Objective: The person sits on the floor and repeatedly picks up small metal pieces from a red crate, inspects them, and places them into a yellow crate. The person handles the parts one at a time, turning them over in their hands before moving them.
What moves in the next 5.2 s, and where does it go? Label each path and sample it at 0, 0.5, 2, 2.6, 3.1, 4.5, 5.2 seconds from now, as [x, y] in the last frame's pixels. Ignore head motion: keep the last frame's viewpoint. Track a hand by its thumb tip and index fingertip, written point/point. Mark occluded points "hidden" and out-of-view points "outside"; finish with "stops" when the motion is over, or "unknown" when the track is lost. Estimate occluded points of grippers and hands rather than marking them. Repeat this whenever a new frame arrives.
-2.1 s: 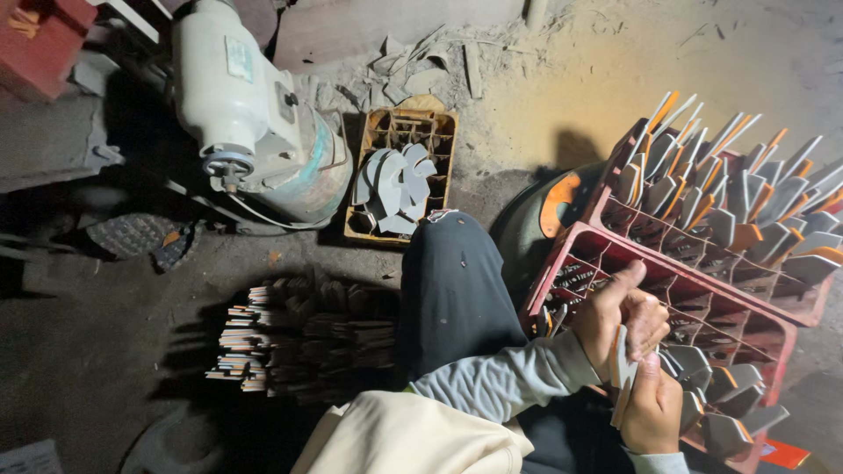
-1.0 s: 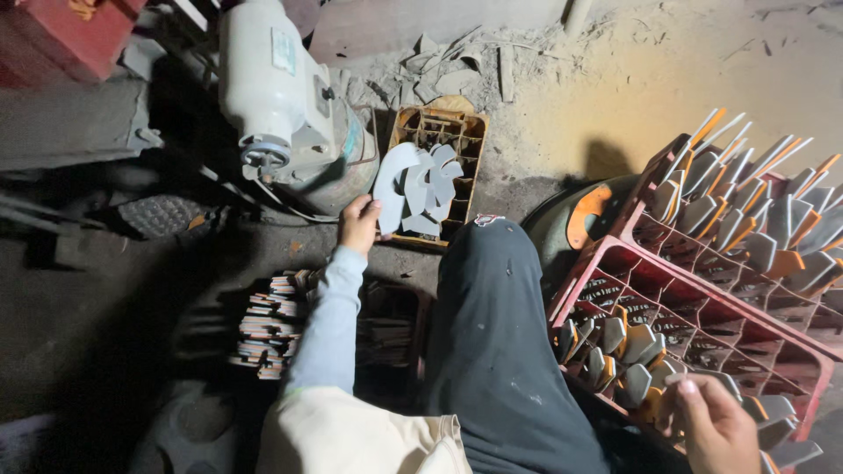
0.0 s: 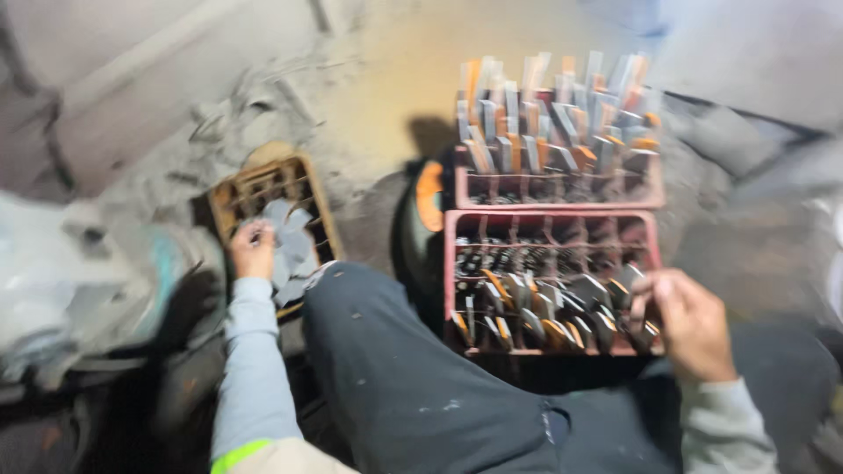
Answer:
grey and orange curved plate stack: hidden [485, 327] [485, 327] [477, 321] [485, 324] [524, 330] [513, 333]
left hand: [273, 217]/[268, 212] [525, 282]/[510, 247] [499, 340]/[493, 303] [476, 313]/[471, 291] [465, 304]/[470, 294] [461, 279]/[469, 283] [487, 286]/[496, 297]
right hand: [662, 283]/[639, 291] [720, 269]/[703, 274] [676, 282]/[668, 284] [666, 286]/[659, 287] [509, 361]/[512, 339] [551, 320]/[570, 309] [501, 356]/[529, 298]

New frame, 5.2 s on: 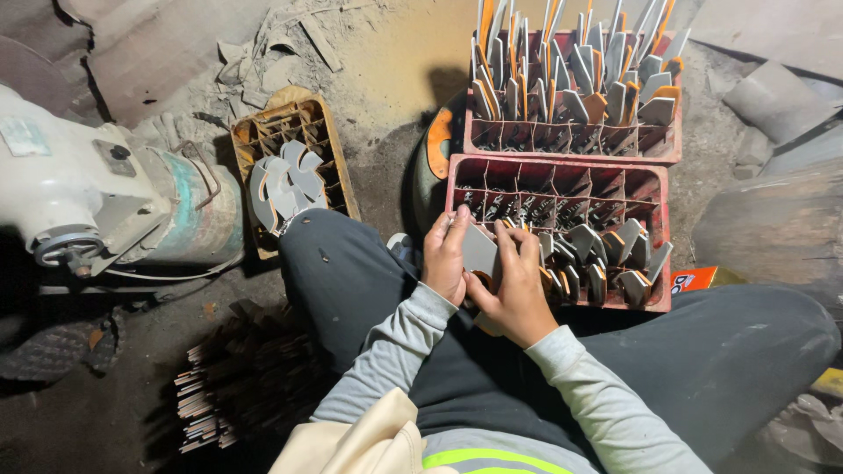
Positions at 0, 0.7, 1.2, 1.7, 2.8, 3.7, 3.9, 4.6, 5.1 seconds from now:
grey and orange curved plate stack: [481, 255] [478, 242] [471, 255] [475, 260] [473, 262] [494, 249] [501, 243] [499, 277] [501, 297]
left hand: [459, 210]/[469, 222] [441, 202]/[462, 204] [433, 199]/[455, 195] [442, 203]/[460, 191] [437, 205]/[456, 198] [479, 223]/[485, 217] [472, 219]/[485, 208] [426, 202]/[458, 248] [432, 219]/[476, 254]
right hand: [467, 278]/[500, 222] [496, 275]/[487, 277] [499, 294]/[489, 267] [495, 320]/[492, 271] [498, 327]/[491, 280] [499, 273]/[509, 258] [513, 267]/[522, 254] [527, 252]/[513, 283] [523, 267]/[501, 290]

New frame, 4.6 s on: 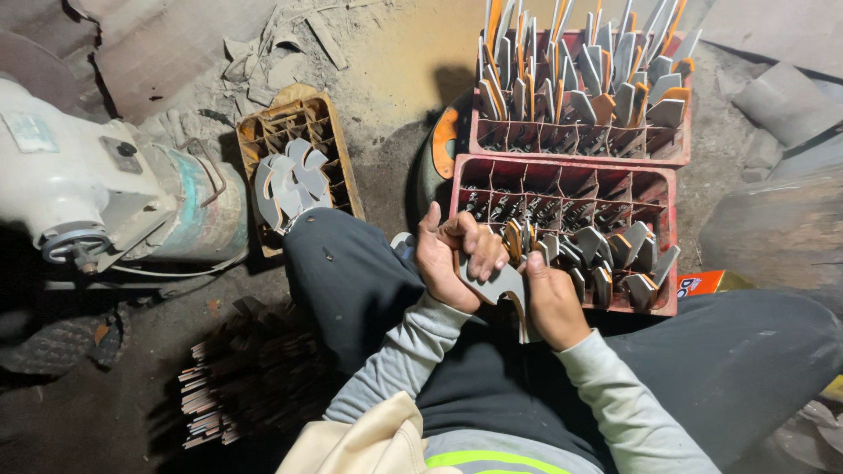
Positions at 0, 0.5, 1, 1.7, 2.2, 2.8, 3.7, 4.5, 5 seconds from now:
grey and orange curved plate stack: [503, 282] [504, 303] [479, 309] [257, 173] [271, 142] [276, 152] stops
grey and orange curved plate stack: hidden hidden hidden hidden hidden [494, 268] [497, 266] [497, 245] [516, 242]
left hand: [431, 205]/[463, 252] [437, 223]/[481, 258] [426, 224]/[457, 271] [248, 207]/[263, 205] [265, 154]/[273, 157] [470, 256]/[460, 208] [499, 269]/[491, 246] [482, 228]/[484, 225] [475, 209]/[489, 207]
right hand: [531, 257]/[517, 287] [527, 271]/[505, 294] [507, 283]/[498, 309] [549, 229]/[538, 232] [564, 250]/[554, 256] [596, 251]/[587, 255] [581, 261]/[574, 265] [521, 268]/[516, 252] [534, 260]/[533, 247]

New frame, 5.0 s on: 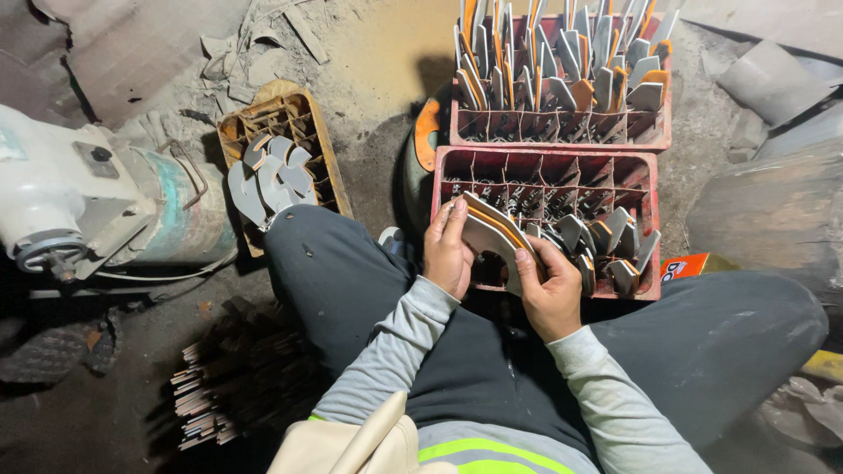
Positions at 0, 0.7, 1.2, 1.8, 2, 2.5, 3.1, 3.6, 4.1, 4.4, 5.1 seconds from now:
grey and orange curved plate stack: [498, 234] [498, 238] [496, 242] [500, 239] [520, 238] [501, 242] [483, 251] [484, 252] [536, 223] [495, 236] [478, 242]
left hand: [458, 202]/[472, 199] [458, 208]/[473, 204] [463, 208]/[477, 207] [462, 210]/[475, 209] [454, 205]/[468, 205] [449, 206]/[463, 215] [428, 202]/[457, 218] [439, 203]/[467, 220] [435, 201]/[408, 172] [481, 220]/[479, 201] [456, 208]/[470, 196]
right hand: [517, 252]/[517, 238] [518, 255]/[519, 241] [523, 254]/[519, 244] [535, 246]/[532, 236] [576, 242]/[566, 231] [525, 256]/[529, 244] [496, 273]/[517, 234] [511, 268]/[501, 246] [567, 251]/[555, 230] [511, 268]/[514, 239] [497, 289]/[494, 249]

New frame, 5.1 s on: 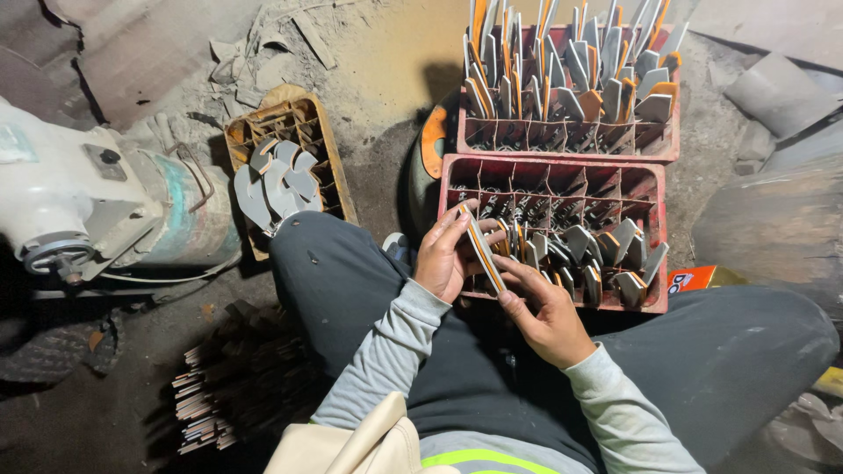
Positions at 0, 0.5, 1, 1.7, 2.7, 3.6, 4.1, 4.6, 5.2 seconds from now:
grey and orange curved plate stack: [482, 250] [481, 255] [481, 258] [480, 259] [483, 267] [509, 249] [515, 289] [509, 293] [498, 312]
left hand: [460, 216]/[474, 203] [453, 208]/[475, 201] [454, 214]/[473, 201] [457, 216]/[464, 195] [462, 220]/[473, 210] [477, 224]/[504, 218] [450, 206]/[472, 238] [471, 235]/[487, 278] [484, 329]/[487, 315]
right hand: [501, 297]/[498, 258] [494, 317]/[492, 262] [496, 317]/[493, 263] [499, 320]/[492, 265] [497, 324]/[491, 279] [514, 276]/[525, 269] [524, 272]/[514, 276] [532, 270]/[528, 293] [536, 262]/[535, 269]

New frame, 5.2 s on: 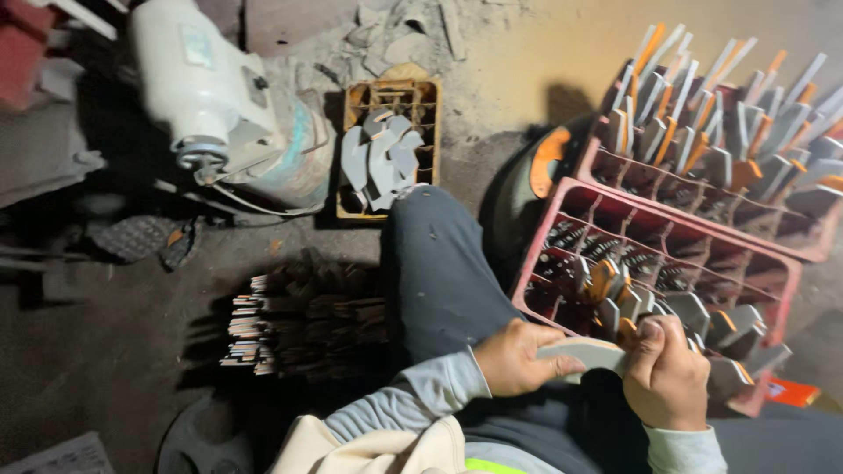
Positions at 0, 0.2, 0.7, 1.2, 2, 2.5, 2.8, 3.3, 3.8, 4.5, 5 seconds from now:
grey and orange curved plate stack: [589, 354] [587, 326] [343, 169] [355, 161] stops
grey and orange curved plate stack: hidden hidden hidden hidden [599, 298] [599, 298] [598, 297] [588, 257] [610, 274] [630, 299] [604, 292]
left hand: [581, 366]/[580, 353] [555, 341]/[555, 337] [351, 183]/[351, 179] [393, 168]/[387, 169] [594, 284]/[587, 251] [614, 291]/[604, 256] [608, 293]/[600, 260] [585, 224]/[574, 224] [604, 250]/[601, 258] [583, 239]/[593, 237] [572, 226]/[585, 243]
right hand: [649, 320]/[641, 326] [672, 300]/[659, 295] [676, 327]/[672, 318] [714, 346]/[699, 346] [722, 359]/[705, 358] [712, 357]/[697, 357] [702, 356]/[687, 357] [696, 357]/[686, 355] [640, 299]/[640, 288] [691, 307]/[683, 295] [629, 303]/[626, 295]

